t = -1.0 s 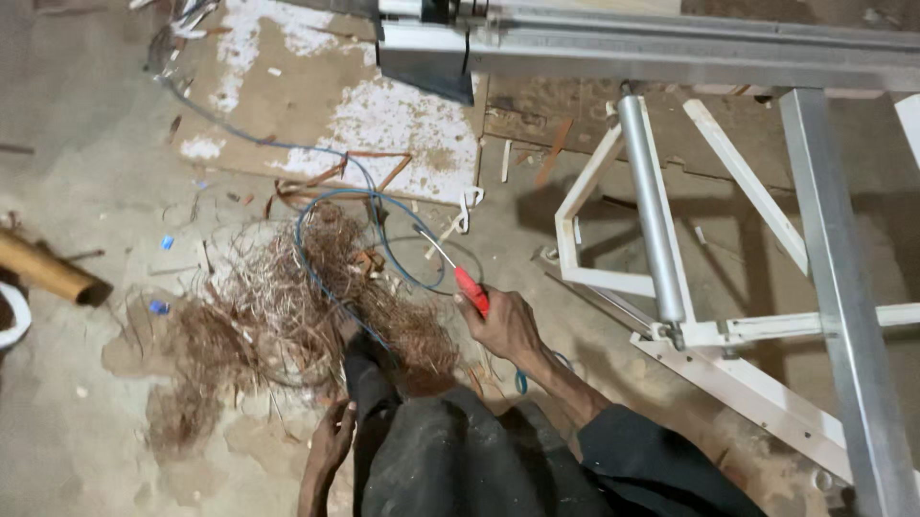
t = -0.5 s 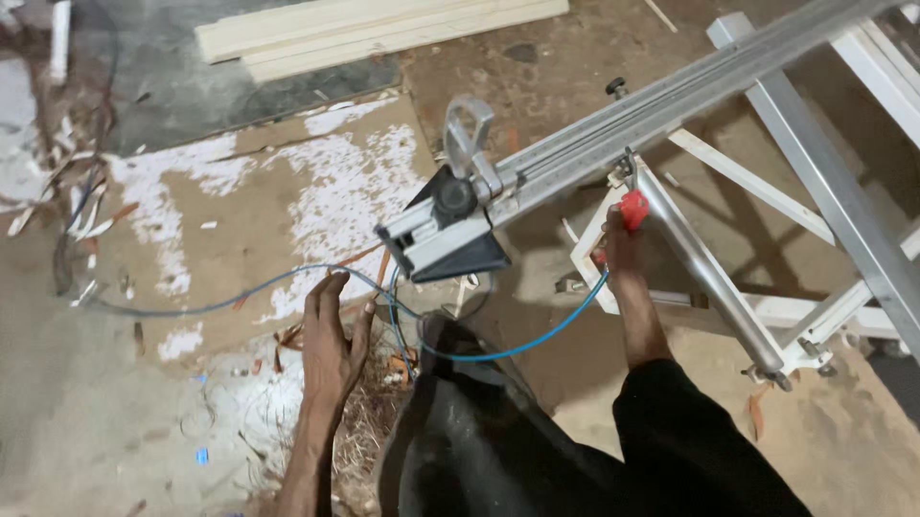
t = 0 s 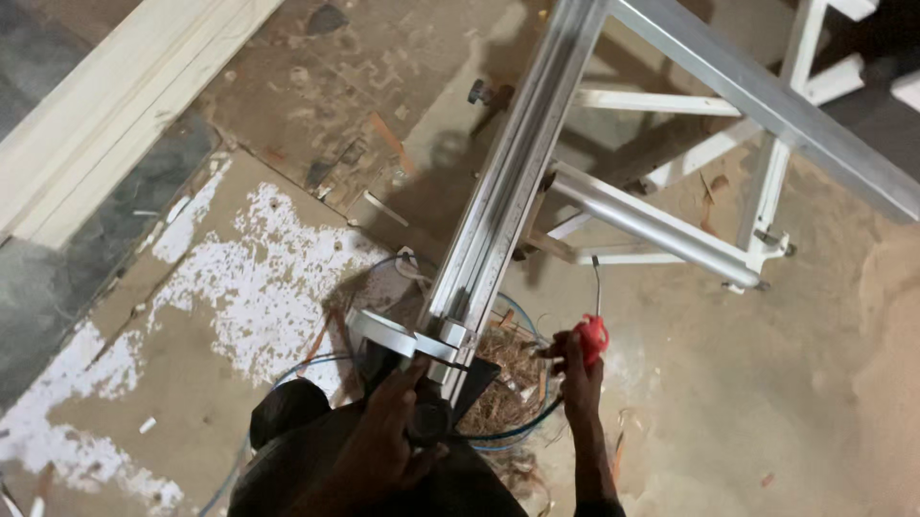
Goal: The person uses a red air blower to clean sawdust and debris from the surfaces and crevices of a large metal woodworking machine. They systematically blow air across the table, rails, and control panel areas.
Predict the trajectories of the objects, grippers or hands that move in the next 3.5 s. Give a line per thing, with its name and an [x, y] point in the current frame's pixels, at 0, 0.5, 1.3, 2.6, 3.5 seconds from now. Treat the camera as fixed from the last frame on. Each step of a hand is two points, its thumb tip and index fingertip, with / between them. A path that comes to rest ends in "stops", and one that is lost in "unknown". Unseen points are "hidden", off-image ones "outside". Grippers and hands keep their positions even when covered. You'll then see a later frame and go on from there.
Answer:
red air blow gun with blue hose: [591, 337] outside [433, 148] outside outside
left hand: [440, 448]/[415, 392] [264, 475]/[315, 420] [284, 190]/[298, 190] outside outside
right hand: [576, 338]/[558, 339] outside [412, 158]/[412, 146] outside outside

